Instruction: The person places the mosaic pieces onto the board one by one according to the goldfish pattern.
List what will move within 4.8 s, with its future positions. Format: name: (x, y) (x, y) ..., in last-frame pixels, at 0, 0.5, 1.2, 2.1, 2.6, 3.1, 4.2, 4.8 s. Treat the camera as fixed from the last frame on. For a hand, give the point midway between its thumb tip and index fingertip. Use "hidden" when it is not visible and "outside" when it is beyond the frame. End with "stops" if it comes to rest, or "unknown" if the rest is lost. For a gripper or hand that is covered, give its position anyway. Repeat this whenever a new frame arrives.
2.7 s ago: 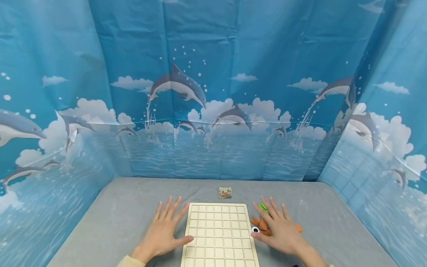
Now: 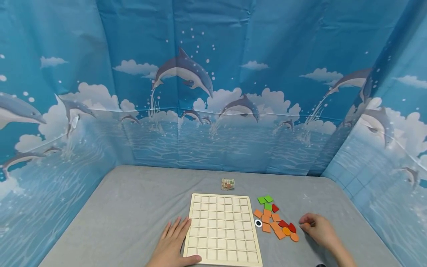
orange round mosaic piece: hidden (307, 227) (282, 222) (233, 219) (214, 217) (200, 216) (196, 214) (195, 213)
right hand: (307, 224) (310, 226) (288, 223) (239, 218) (221, 216) (208, 215) (203, 213) (203, 213)

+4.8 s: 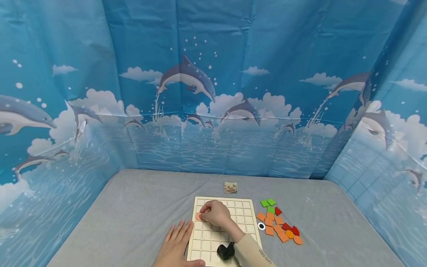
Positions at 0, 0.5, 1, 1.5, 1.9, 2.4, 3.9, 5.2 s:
right hand: (207, 216) (206, 216) (207, 216) (215, 217) (229, 214) (247, 213) (293, 228) (300, 239)

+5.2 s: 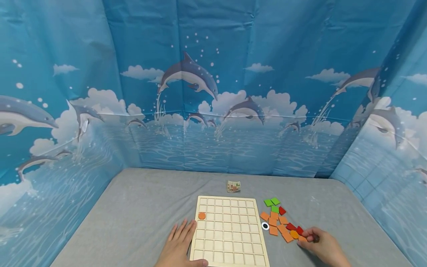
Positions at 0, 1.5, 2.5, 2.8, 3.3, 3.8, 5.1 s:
orange round mosaic piece: (302, 240) (303, 241) (287, 234) (275, 232) (255, 232) (237, 232) (204, 234)
right hand: (305, 239) (306, 240) (292, 234) (283, 234) (260, 230) (243, 232) (210, 232)

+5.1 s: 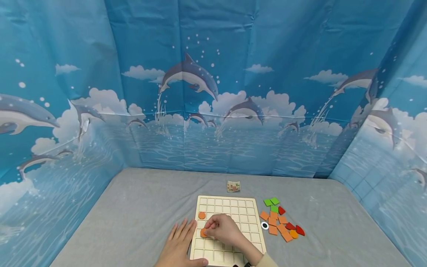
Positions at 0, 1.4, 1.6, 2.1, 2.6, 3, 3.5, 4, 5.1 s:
right hand: (211, 232) (208, 232) (208, 232) (208, 232) (208, 231) (217, 226) (251, 221) (281, 225) (299, 234)

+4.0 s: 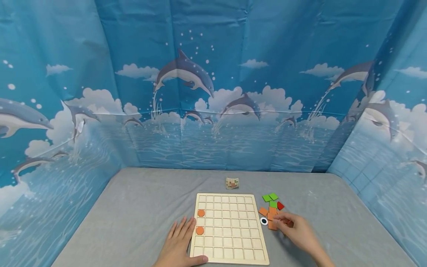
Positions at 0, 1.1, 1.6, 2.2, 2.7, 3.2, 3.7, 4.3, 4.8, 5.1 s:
yellow-orange round mosaic piece: hidden (293, 228) (292, 228) (294, 231) (294, 233) (294, 234) (282, 233) (255, 230) (237, 232) (226, 234)
right hand: (279, 220) (297, 229) (299, 229) (299, 231) (302, 234) (299, 237) (289, 235) (261, 230) (243, 231) (234, 232)

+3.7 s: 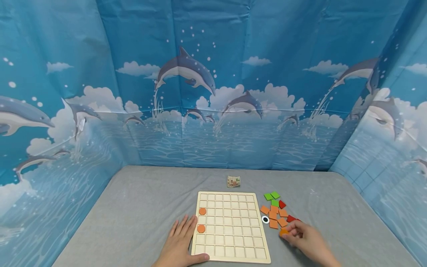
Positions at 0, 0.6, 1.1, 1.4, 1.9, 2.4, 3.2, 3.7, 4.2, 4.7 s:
yellow-orange round mosaic piece: (284, 232) (256, 229) (238, 231) (228, 232) (217, 237) (213, 238) stops
right hand: (291, 234) (262, 229) (244, 230) (235, 231) (225, 237) (221, 237) (217, 238) (216, 238) (216, 237) (225, 233)

